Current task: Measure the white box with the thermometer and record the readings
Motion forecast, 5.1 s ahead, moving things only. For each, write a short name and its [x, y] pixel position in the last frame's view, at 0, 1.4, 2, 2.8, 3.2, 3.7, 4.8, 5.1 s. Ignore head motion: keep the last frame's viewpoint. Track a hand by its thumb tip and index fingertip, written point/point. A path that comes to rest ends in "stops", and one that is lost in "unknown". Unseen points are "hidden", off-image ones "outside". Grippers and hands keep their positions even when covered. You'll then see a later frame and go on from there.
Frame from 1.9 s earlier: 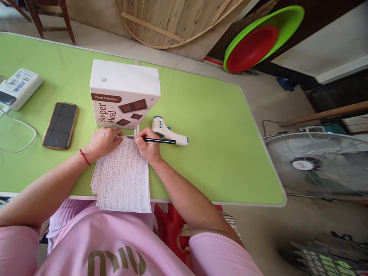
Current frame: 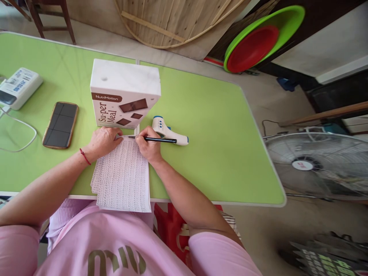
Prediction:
white and blue infrared thermometer: [168, 133] [168, 133] [163, 126] [133, 139] stops
black pen: [152, 139] [110, 161] [108, 156] stops
left hand: [119, 138]/[119, 136] [115, 120]/[104, 100] [110, 110]/[104, 103] [110, 111]/[107, 110] [110, 112]/[107, 111] [111, 112]/[107, 111] [113, 114]/[105, 111] [117, 118]/[104, 109]
right hand: [138, 135]/[141, 140] [125, 155]/[121, 155] [159, 135]/[163, 129] [125, 144]/[122, 140] [125, 143]/[121, 142] [125, 143]/[121, 143] [124, 144]/[121, 145] [123, 145]/[123, 146]

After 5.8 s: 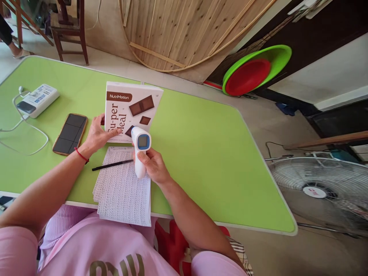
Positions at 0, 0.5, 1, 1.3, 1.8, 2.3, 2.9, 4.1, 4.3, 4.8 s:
white and blue infrared thermometer: [141, 149] [163, 142] [166, 145] stops
black pen: [113, 164] [113, 164] [112, 164] [134, 152] [161, 153] [154, 152] [150, 153] stops
right hand: [137, 152]/[135, 155] [162, 148]/[164, 138] [125, 163]/[123, 164] [144, 153]/[144, 156] [139, 147]/[140, 145] [136, 148]/[137, 152] stops

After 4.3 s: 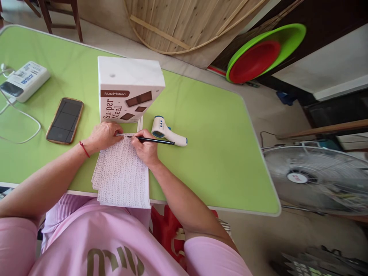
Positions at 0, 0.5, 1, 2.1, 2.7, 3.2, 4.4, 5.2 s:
white Super Meal box: [129, 90] [129, 90] [129, 90] [129, 90] [129, 90] [129, 90] [134, 95] [134, 95]
white and blue infrared thermometer: [168, 133] [168, 133] [168, 133] [168, 133] [168, 133] [168, 133] [147, 134] [144, 134]
black pen: [151, 140] [150, 140] [153, 140] [152, 139] [162, 140] [126, 152] [120, 145] [120, 145]
left hand: [120, 137]/[120, 137] [119, 136]/[120, 137] [119, 136]/[120, 137] [120, 137]/[120, 137] [119, 136]/[119, 137] [112, 110]/[96, 96] [122, 114]/[118, 110] [121, 115]/[117, 111]
right hand: [132, 137]/[134, 140] [132, 137]/[133, 140] [134, 136]/[135, 140] [134, 136]/[135, 140] [141, 133]/[141, 136] [142, 146]/[137, 149] [138, 140]/[138, 140] [136, 138]/[135, 140]

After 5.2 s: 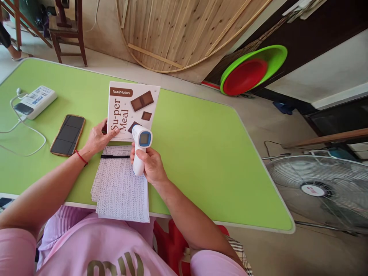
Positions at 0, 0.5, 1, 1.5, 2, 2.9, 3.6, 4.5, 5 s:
white Super Meal box: [132, 112] [132, 112] [132, 112] [132, 112] [132, 112] [125, 106] stops
white and blue infrared thermometer: [140, 146] [140, 147] [140, 147] [140, 147] [139, 148] [162, 142] [159, 147] stops
black pen: [118, 156] [118, 156] [118, 156] [118, 156] [118, 156] [118, 156] [131, 155] [148, 157] [141, 157]
left hand: [120, 130]/[117, 125] [121, 129]/[117, 125] [121, 130]/[117, 125] [121, 130]/[118, 125] [122, 130]/[117, 125] [106, 128]/[99, 113] [116, 146]/[118, 147] stops
right hand: [134, 150]/[134, 152] [134, 149]/[132, 148] [134, 150]/[132, 148] [134, 150]/[132, 149] [133, 150]/[134, 151] [160, 149]/[163, 143] [143, 154]/[141, 156] [132, 150]/[135, 152] [129, 151]/[130, 153]

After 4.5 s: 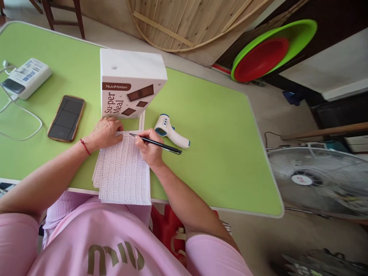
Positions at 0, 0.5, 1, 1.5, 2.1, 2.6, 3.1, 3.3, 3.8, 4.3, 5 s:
black pen: [156, 143] [148, 143] [147, 143] [148, 143] [149, 143] [149, 143] [151, 142] [150, 142] [150, 142] [153, 142] [120, 148]

